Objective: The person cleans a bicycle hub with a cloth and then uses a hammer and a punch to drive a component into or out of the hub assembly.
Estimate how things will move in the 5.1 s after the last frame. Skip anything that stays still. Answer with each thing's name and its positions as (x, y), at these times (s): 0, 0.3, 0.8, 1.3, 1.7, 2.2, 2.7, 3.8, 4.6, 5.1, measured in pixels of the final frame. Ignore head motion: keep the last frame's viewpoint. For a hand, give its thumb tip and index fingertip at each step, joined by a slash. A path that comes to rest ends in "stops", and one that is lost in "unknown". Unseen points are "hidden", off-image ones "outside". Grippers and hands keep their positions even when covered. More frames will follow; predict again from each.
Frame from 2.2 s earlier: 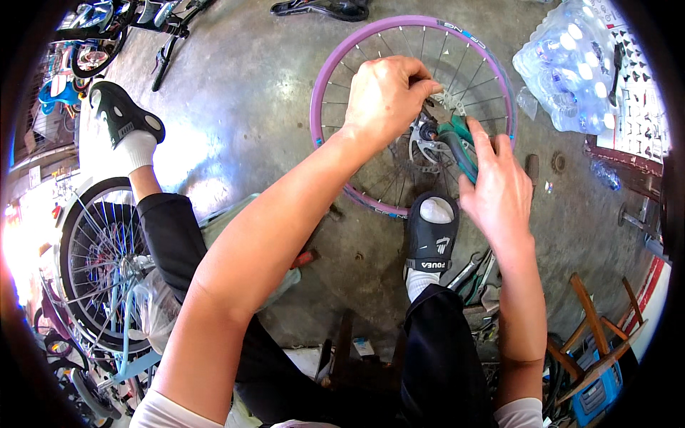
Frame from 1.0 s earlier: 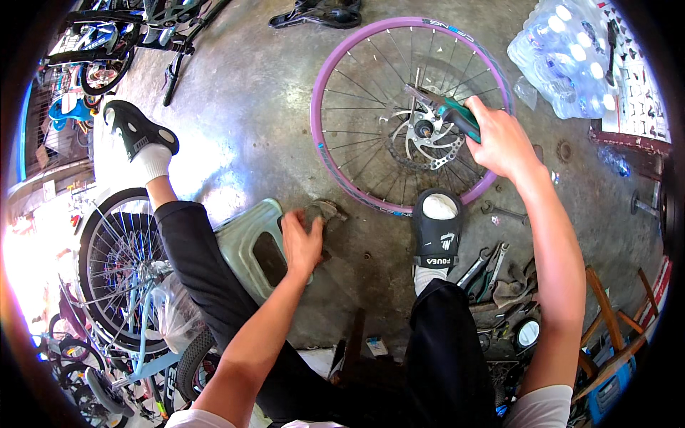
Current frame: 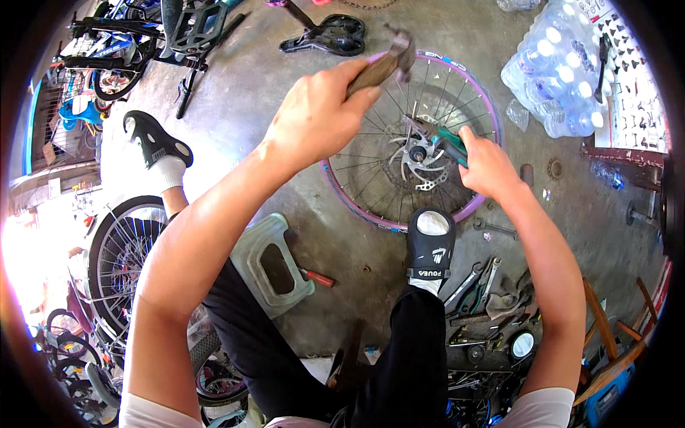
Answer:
claw hammer with wooden handle: (375, 73) (393, 79) (417, 25) (397, 51) (389, 63) (382, 80) hidden (397, 88) (351, 47) (344, 89)
left hand: (373, 96)/(364, 69) (388, 94)/(377, 68) (403, 34)/(393, 9) (391, 53)/(379, 27) (381, 69)/(368, 40) (375, 90)/(369, 59) (385, 17)/(370, 13) (387, 95)/(379, 64) (349, 48)/(340, 20) (343, 103)/(335, 75)
right hand: (465, 166)/(465, 139) (465, 163)/(465, 139) (467, 162)/(466, 139) (462, 164)/(465, 143) (469, 162)/(469, 140) (471, 159)/(470, 138) (473, 161)/(470, 138) (468, 158)/(466, 135) (467, 158)/(464, 134) (470, 150)/(463, 129)

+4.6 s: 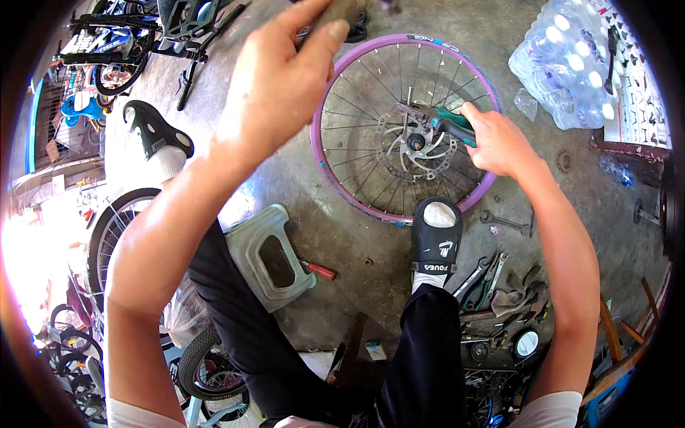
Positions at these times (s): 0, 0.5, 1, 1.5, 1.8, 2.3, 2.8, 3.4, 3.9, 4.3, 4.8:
claw hammer with wooden handle: (336, 13) (344, 65) (353, 86) (292, 53) (247, 35) (321, 87) (325, 52) (309, 52) (296, 52) (331, 90) (354, 84)
green-handled pliers: (441, 121) (439, 117) (434, 113) (431, 111) (421, 103) (434, 113) (433, 113) (434, 114) (430, 114) (442, 116) (441, 118)
thin metal punch: (408, 107) (405, 108) (400, 108) (397, 109) (388, 100) (402, 110) (401, 110) (401, 108) (397, 109) (409, 109) (410, 109)
left hand: (343, 25)/outside (340, 86)/(332, 58) (347, 108)/(341, 77) outside (266, 53)/(258, 24) (321, 112)/(312, 83) (324, 77)/(315, 50) outside (297, 78)/(289, 49) (330, 113)/(321, 87) (352, 109)/(345, 77)
right hand: (474, 147)/(471, 122) (477, 139)/(470, 117) (477, 132)/(466, 109) (478, 129)/(464, 106) (468, 119)/(459, 97) (480, 129)/(465, 107) (479, 130)/(468, 108) (478, 133)/(468, 110) (476, 134)/(467, 111) (484, 141)/(476, 117) (482, 148)/(477, 122)

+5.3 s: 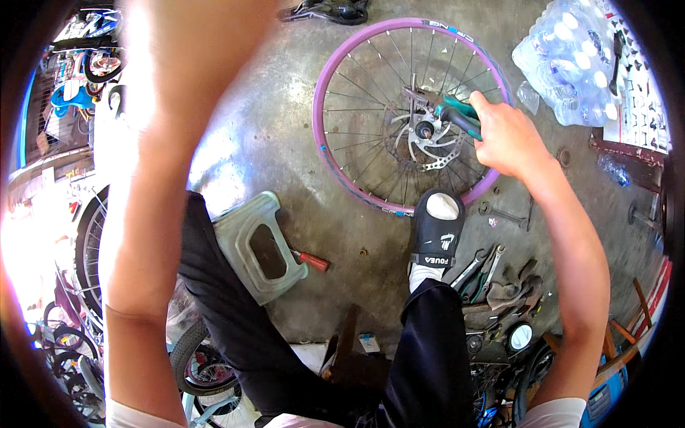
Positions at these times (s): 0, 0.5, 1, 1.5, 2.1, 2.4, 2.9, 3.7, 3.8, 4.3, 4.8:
claw hammer with wooden handle: (345, 51) (329, 39) (347, 74) (361, 72) (374, 77) (308, 42) (349, 95) (316, 187) (317, 181) (294, 94) (338, 43)
green-handled pliers: (445, 108) (440, 107) (446, 106) (443, 107) (444, 109) (439, 103) (450, 108) (538, 109) (533, 91) (510, 173) (510, 174)
thin metal punch: (412, 94) (406, 96) (411, 93) (410, 97) (408, 99) (403, 92) (418, 93) (529, 75) (528, 58) (508, 144) (491, 142)
left hand: outside (327, 76)/(320, 35) (342, 102)/(336, 69) (355, 103)/(350, 69) (335, 65)/(329, 35) (308, 77)/(299, 42) (345, 122)/(332, 89) (343, 188)/(335, 191) (342, 183)/(336, 190) (317, 103)/(308, 107) (351, 66)/(327, 61)
right hand: (486, 139)/(483, 113) (481, 137)/(476, 110) (486, 138)/(483, 109) (488, 139)/(481, 109) (487, 137)/(480, 109) (481, 137)/(476, 108) (487, 140)/(484, 112) (515, 120)/(533, 113) (514, 107)/(531, 99) (498, 183)/(517, 177) (501, 191)/(516, 173)

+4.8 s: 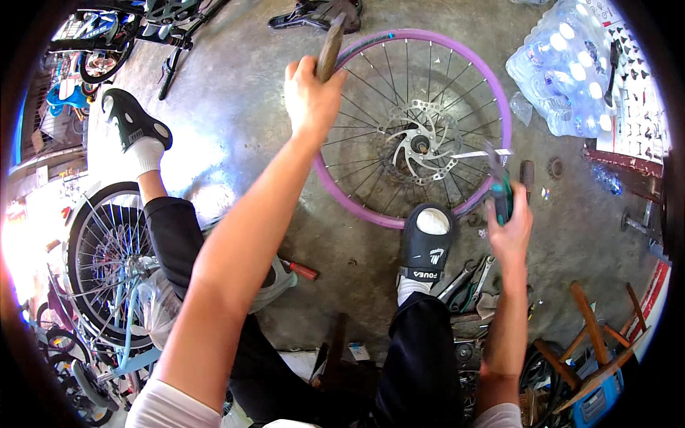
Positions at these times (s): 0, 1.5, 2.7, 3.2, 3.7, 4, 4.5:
claw hammer with wooden handle: (330, 53) (335, 152) (378, 17) (382, 8) (342, 177) (300, 71) (335, 69)
green-handled pliers: (501, 186) (449, 120) (443, 120) (441, 118) (448, 110) (440, 111) (442, 119)
thin metal punch: (482, 154) (417, 107) (407, 105) (407, 106) (413, 94) (405, 97) (407, 105)
left hand: (342, 77)/(318, 71) (343, 182)/(331, 174) (375, 39)/(380, 8) (360, 29)/(347, 12) (325, 186)/(332, 156) (303, 99)/(298, 55) (334, 94)/(329, 58)
right hand: (491, 203)/(506, 185) (484, 157)/(480, 128) (480, 152)/(472, 123) (482, 151)/(472, 121) (486, 146)/(480, 117) (482, 147)/(475, 121) (481, 150)/(476, 125)

